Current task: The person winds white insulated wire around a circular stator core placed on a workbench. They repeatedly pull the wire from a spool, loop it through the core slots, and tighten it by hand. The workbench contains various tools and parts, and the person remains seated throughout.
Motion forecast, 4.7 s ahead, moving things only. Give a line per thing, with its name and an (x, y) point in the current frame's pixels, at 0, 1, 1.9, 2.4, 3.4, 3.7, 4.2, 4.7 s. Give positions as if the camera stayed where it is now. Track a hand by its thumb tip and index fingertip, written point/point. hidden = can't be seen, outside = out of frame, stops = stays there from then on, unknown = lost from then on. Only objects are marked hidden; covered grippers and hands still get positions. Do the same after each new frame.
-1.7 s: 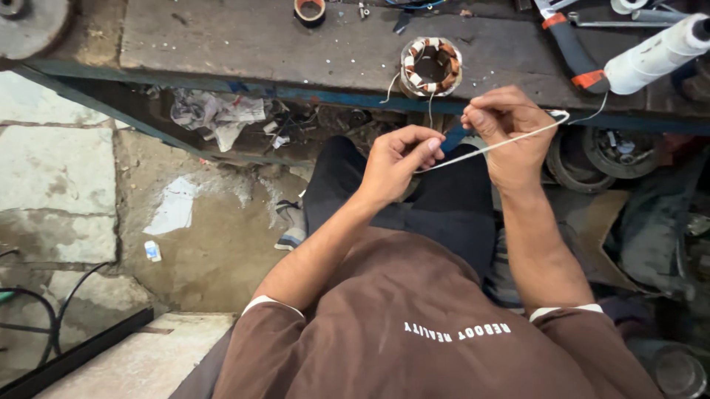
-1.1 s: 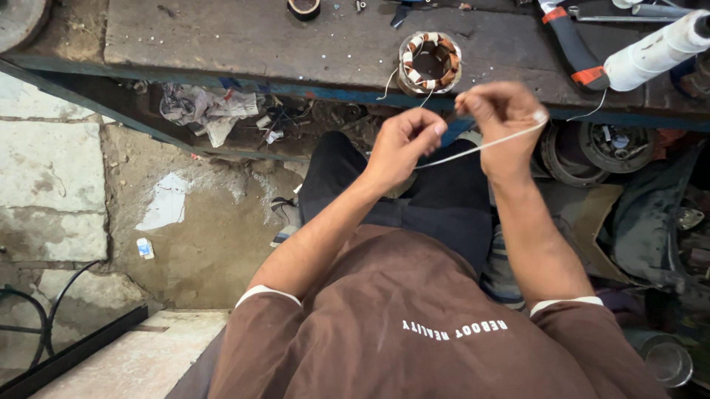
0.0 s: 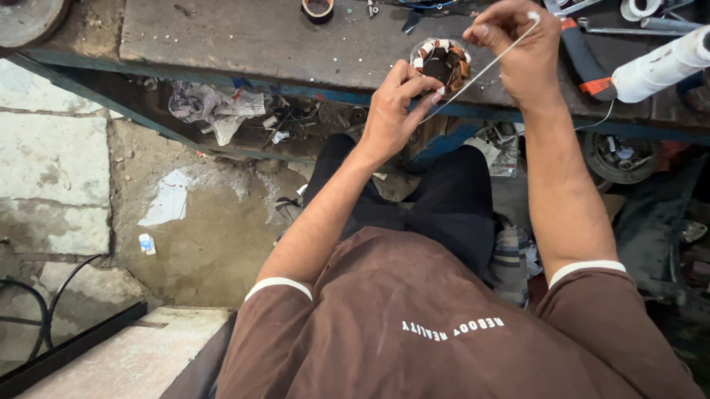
white winding cord with a thin wire tip: (477, 76) (449, 55) (484, 88) (463, 140) (491, 163) (464, 139) (458, 115) (447, 115)
left hand: (438, 97)/(438, 83) (436, 105)/(439, 85) (456, 118)/(453, 114) (435, 165)/(433, 161) unknown
right hand: (473, 29)/(478, 22) (447, 54)/(445, 49) (449, 69)/(454, 62) (435, 107)/(438, 115) (603, 266)/(602, 269) (530, 181)/(541, 175) (456, 155)/(462, 148) (454, 146)/(453, 160)

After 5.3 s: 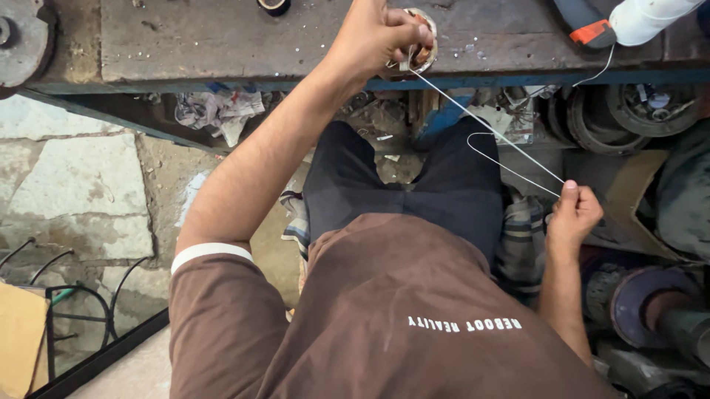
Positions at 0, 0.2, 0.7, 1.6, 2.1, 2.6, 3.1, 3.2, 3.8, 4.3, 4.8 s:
white winding cord with a thin wire tip: (494, 131) (498, 134) (501, 144) (501, 140) (501, 153) (473, 162) (452, 170) (439, 154) (446, 159) (420, 154) (409, 130)
left hand: (421, 34)/(418, 22) (410, 31)/(408, 7) (412, 57)/(410, 47) (414, 69)/(410, 59) (407, 74)/(406, 55) (413, 79)/(414, 53) (422, 70)/(418, 58) (420, 80)/(418, 67) (421, 152)/(425, 155) (388, 128)/(391, 118) (387, 118)/(383, 142)
right hand: (569, 182)/(564, 205) (577, 186)/(569, 209) (587, 195)/(578, 215) (581, 198)/(573, 211) (624, 199)/(613, 207) (542, 222)/(549, 236) (517, 213)/(515, 224) (498, 210)/(496, 211) (472, 173)/(473, 184) (501, 158)/(496, 162) (469, 156)/(462, 158)

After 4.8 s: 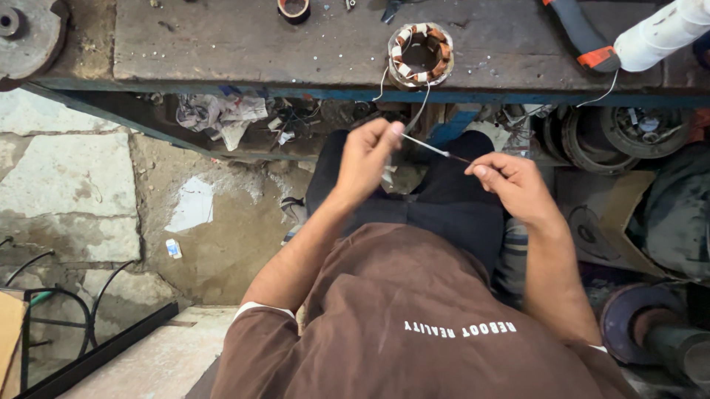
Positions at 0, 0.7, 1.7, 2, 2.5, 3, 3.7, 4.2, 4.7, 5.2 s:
white winding cord with a thin wire tip: (419, 142) (466, 228) (430, 195) (436, 180) (457, 179) (464, 159) (449, 182) (429, 183) (430, 134) (424, 155)
left hand: (400, 129)/(395, 152) (436, 161)/(431, 128) (423, 139)/(428, 153) (427, 138)/(431, 148) (427, 136)/(434, 136) (430, 141)/(431, 131) (432, 106)/(434, 106) (392, 94)/(394, 107) (402, 105)/(401, 117) (404, 138)/(401, 147)
right hand: (476, 170)/(469, 172) (499, 129)/(497, 121) (456, 136)/(457, 134) (458, 130)/(462, 123) (462, 122)/(463, 115) (458, 122)/(460, 114) (474, 118)/(482, 111) (469, 68)/(473, 64) (449, 42)/(448, 42) (436, 40)/(432, 39)

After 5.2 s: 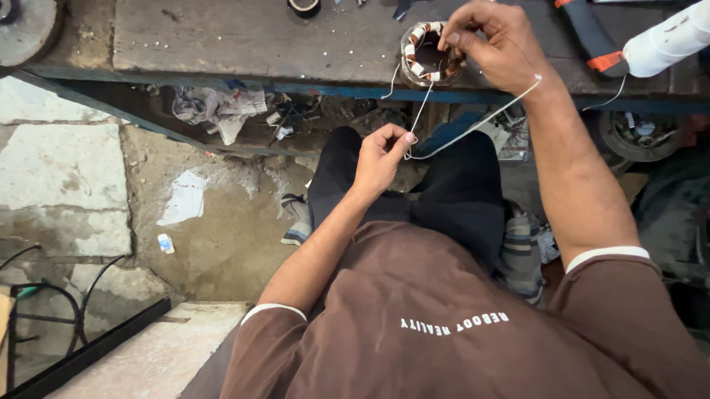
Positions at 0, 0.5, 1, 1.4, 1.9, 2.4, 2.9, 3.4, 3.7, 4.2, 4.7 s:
white winding cord with a thin wire tip: (433, 153) (432, 149) (452, 116) (441, 91) (448, 82) (441, 122) (430, 129) (435, 119) (464, 113) (455, 75) (383, 112)
left hand: (412, 136)/(409, 144) (410, 136)/(407, 138) (443, 98)/(435, 89) (442, 95)/(438, 88) (446, 113)/(441, 103) (433, 94)/(415, 100) (416, 92)/(416, 95) (466, 15)/(467, 29) outside (479, 25)/outside (407, 97)/(420, 53)
right hand: (450, 36)/(445, 35) (435, 57)/(428, 45) (433, 65)/(434, 54) (435, 68)/(440, 57) (439, 91)/(439, 100) (460, 137)/(461, 145) (452, 145)/(456, 150) (455, 158)/(459, 161) (488, 168)/(489, 172) (506, 162)/(506, 162) (415, 112)/(419, 98)

